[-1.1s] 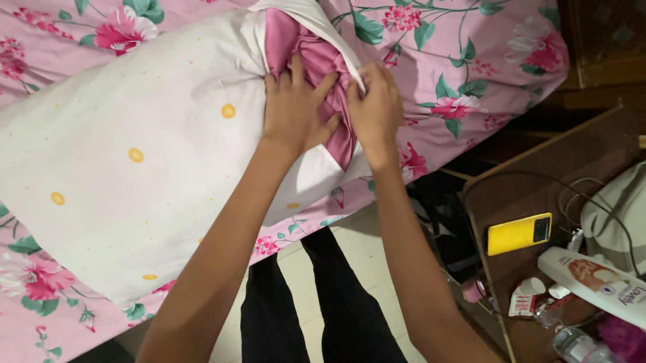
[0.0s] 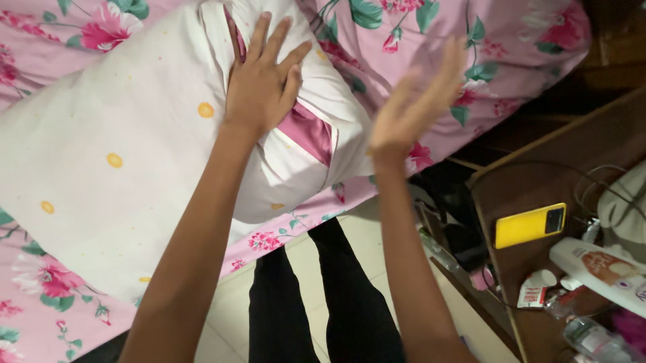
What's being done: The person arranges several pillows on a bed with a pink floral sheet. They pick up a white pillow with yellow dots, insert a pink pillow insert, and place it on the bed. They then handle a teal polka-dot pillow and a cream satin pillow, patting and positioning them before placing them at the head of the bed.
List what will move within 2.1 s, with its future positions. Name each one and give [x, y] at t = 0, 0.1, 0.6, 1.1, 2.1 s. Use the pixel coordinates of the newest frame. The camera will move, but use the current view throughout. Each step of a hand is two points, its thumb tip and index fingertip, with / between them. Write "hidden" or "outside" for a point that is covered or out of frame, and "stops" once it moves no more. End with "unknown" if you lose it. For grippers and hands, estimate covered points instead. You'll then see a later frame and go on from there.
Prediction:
white pillowcase with yellow dots: [161, 156] [156, 160] [125, 171] [141, 150] [138, 155]
pink satin pillow insert: [303, 126] [287, 135] [292, 105] [286, 84] [297, 85]
left hand: [290, 70]/[304, 47] [292, 74]/[304, 49] [242, 58]/[254, 30] [114, 178]/[70, 150] [144, 279]/[139, 276]
right hand: [404, 84]/[425, 63] [349, 108]/[355, 87] [326, 93]/[356, 61] [183, 140]/[171, 101] [299, 202]/[304, 191]

